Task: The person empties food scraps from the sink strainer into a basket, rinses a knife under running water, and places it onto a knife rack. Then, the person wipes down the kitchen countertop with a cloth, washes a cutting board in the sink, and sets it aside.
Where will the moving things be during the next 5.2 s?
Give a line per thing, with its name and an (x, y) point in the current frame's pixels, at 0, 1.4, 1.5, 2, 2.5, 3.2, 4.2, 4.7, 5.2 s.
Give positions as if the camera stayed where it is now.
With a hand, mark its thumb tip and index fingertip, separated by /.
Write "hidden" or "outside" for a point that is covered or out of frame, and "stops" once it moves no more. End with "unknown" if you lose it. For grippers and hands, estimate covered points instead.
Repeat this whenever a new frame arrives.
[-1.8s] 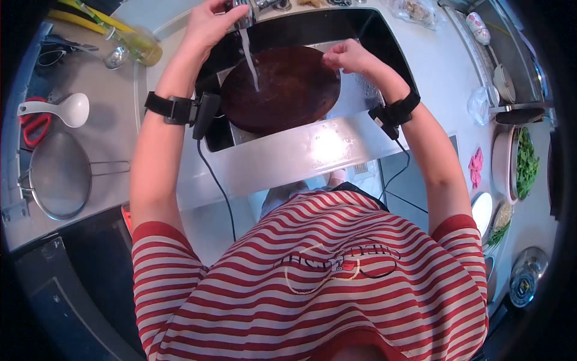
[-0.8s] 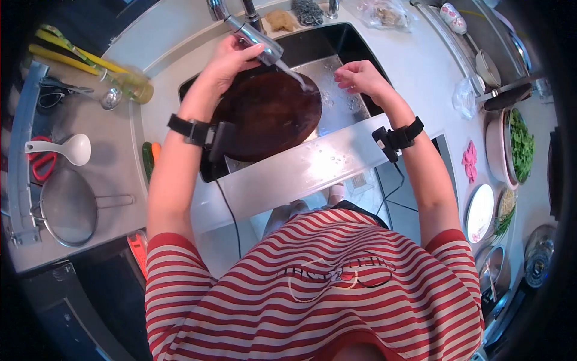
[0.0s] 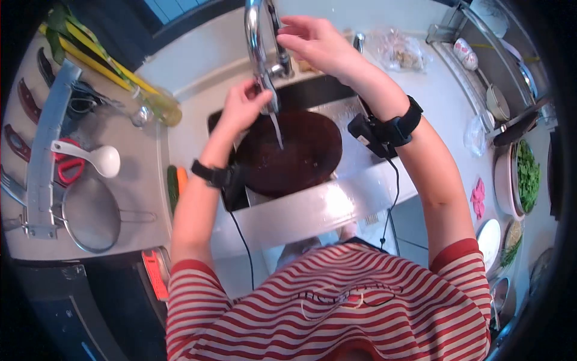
small empty clear plastic bag: (475, 135) (475, 135) (475, 135) (475, 135) (475, 135) (443, 59) (431, 45) stops
chrome faucet spout with spray head: (266, 90) (223, 85) stops
left hand: (270, 90)/(267, 82) (252, 114)/(251, 121) (256, 123)/(254, 132) (256, 185)/(250, 179) (259, 185)/(250, 188) (258, 184)/(252, 191) (254, 185)/(247, 193) (254, 186)/(246, 193) (260, 184)/(250, 190)
right hand: (281, 37)/(282, 24) (261, 91)/(264, 88) (272, 92)/(275, 89) (372, 108)/(373, 97) (482, 183)/(487, 182) (446, 58)/(449, 51) (429, 55)/(430, 51) (442, 76)/(442, 69) (472, 189)/(482, 180)

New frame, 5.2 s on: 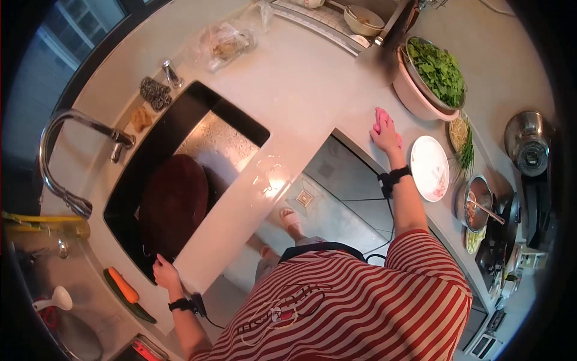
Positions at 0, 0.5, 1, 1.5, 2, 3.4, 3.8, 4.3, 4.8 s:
pink cloth: (384, 124) (249, 187) (240, 182) (197, 251) (166, 267) (120, 279) (115, 271) (150, 301) (129, 276)
left hand: (158, 252)/(158, 259) (158, 254)/(158, 258) (155, 257)/(157, 259) (152, 258)/(154, 259) (155, 304)/(157, 300) (127, 280)/(115, 274) (128, 271)/(118, 273) (159, 301)/(155, 305) (130, 277)/(125, 275)
right hand: (373, 125)/(380, 109) (245, 199)/(229, 188) (255, 182)/(247, 178) (212, 267)/(204, 267) (167, 263)/(168, 258) (211, 198)/(210, 196) (231, 184)/(229, 183) (230, 187)/(228, 187) (221, 198)/(219, 197)

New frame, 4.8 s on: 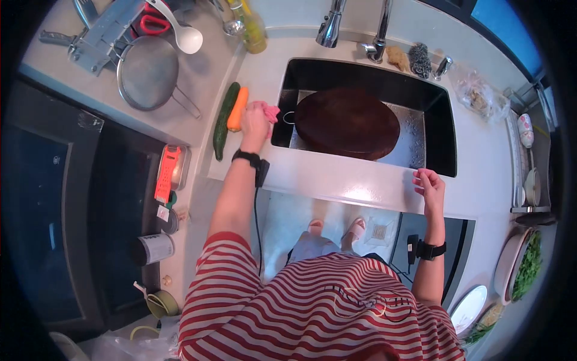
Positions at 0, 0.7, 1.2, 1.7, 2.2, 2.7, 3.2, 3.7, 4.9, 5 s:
pink cloth: (269, 113) (293, 160) (244, 145) (381, 173) (472, 199) (484, 247) (489, 173) (511, 242) (465, 160) (467, 144)
left hand: (267, 114)/(263, 108) (290, 164)/(285, 157) (248, 151)/(242, 143) (375, 188)/(382, 179) (334, 168)/(332, 157) (339, 169)/(334, 158) (340, 168)/(335, 159) (342, 168)/(338, 158) (337, 166)/(336, 153) (338, 165)/(337, 152)
right hand: (422, 171)/(419, 169) (429, 183)/(425, 180) unknown

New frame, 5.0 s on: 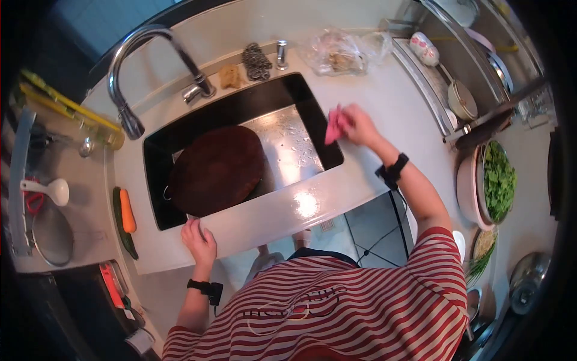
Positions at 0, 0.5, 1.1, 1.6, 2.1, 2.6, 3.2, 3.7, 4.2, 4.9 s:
pink cloth: (335, 125) (333, 110) (256, 219) (172, 194) (167, 159) (166, 173) (165, 169) (163, 160) (170, 171) (152, 163)
left hand: (206, 228)/(198, 218) (204, 229)/(195, 219) (202, 230)/(195, 221) (150, 180)/(165, 174) (155, 143)/(164, 147) (150, 151)/(155, 151) (150, 157)/(152, 154) (164, 164)/(162, 167) (164, 151)/(160, 145) (142, 156)/(145, 150)
right hand: (344, 123)/(339, 110) (342, 129)/(337, 120) (266, 241)/(255, 227) (167, 161)/(167, 153) (163, 127)/(166, 110) (150, 150)/(158, 146) (148, 151)/(151, 155) (147, 134)/(146, 135) (146, 147)/(150, 145) (153, 160)/(156, 158)

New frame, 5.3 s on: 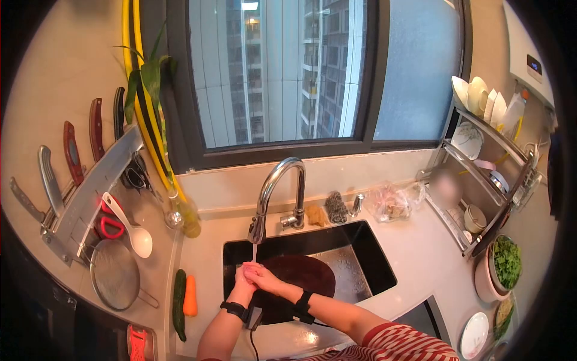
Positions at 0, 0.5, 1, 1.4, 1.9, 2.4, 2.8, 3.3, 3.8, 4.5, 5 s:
pink cloth: (250, 269) (249, 266) (245, 259) (245, 257) (254, 261) (252, 258) (254, 261) (255, 266) (293, 290) (308, 288) (306, 288)
left hand: (245, 260)/(253, 260) (244, 255)/(252, 255) (245, 255)/(250, 250) (249, 249)/(255, 246) (249, 249)/(253, 246) (241, 246)/(257, 242) (244, 238)/(263, 241) (245, 241)/(264, 248) (301, 287)/(301, 282) (315, 289)/(318, 282) (319, 288)/(314, 284)
right hand: (247, 269)/(244, 267) (248, 258)/(246, 261) (245, 254)/(244, 247) (245, 255)/(244, 248) (252, 249)/(248, 247) (250, 245)/(248, 244) (250, 250)/(252, 249) (252, 251)/(254, 253) (283, 268)/(286, 271) (300, 280)/(301, 280) (297, 270)/(303, 273)

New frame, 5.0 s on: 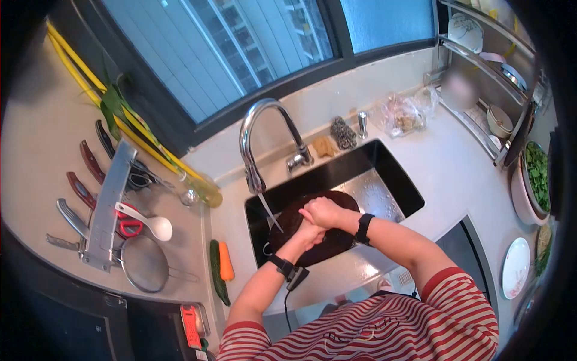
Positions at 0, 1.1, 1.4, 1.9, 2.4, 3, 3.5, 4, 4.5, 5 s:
round dark wooden cutting board: (316, 231) (316, 231) (316, 231) (316, 231) (316, 231) (317, 231) (318, 232) (341, 230) (381, 233) (344, 277)
pink cloth: (317, 227) (315, 226) (312, 223) (318, 222) (327, 206) (348, 209) (363, 210) (407, 214) (462, 225) (423, 250)
left hand: (331, 224)/(325, 221) (328, 221)/(323, 223) (326, 223)/(320, 225) (331, 219)/(327, 225) (309, 227)/(299, 226) (279, 242)/(282, 247) (285, 244)/(289, 247) (297, 229)/(303, 230) (349, 234)/(352, 233) (316, 309)/(313, 305)
right hand: (302, 210)/(311, 212) (304, 209)/(311, 207) (299, 207)/(293, 204) (307, 196)/(306, 200) (302, 186)/(298, 172) (311, 175)/(302, 165) (345, 204)/(354, 204) (390, 196)/(391, 204) (444, 202)/(446, 212) (400, 235)/(406, 244)

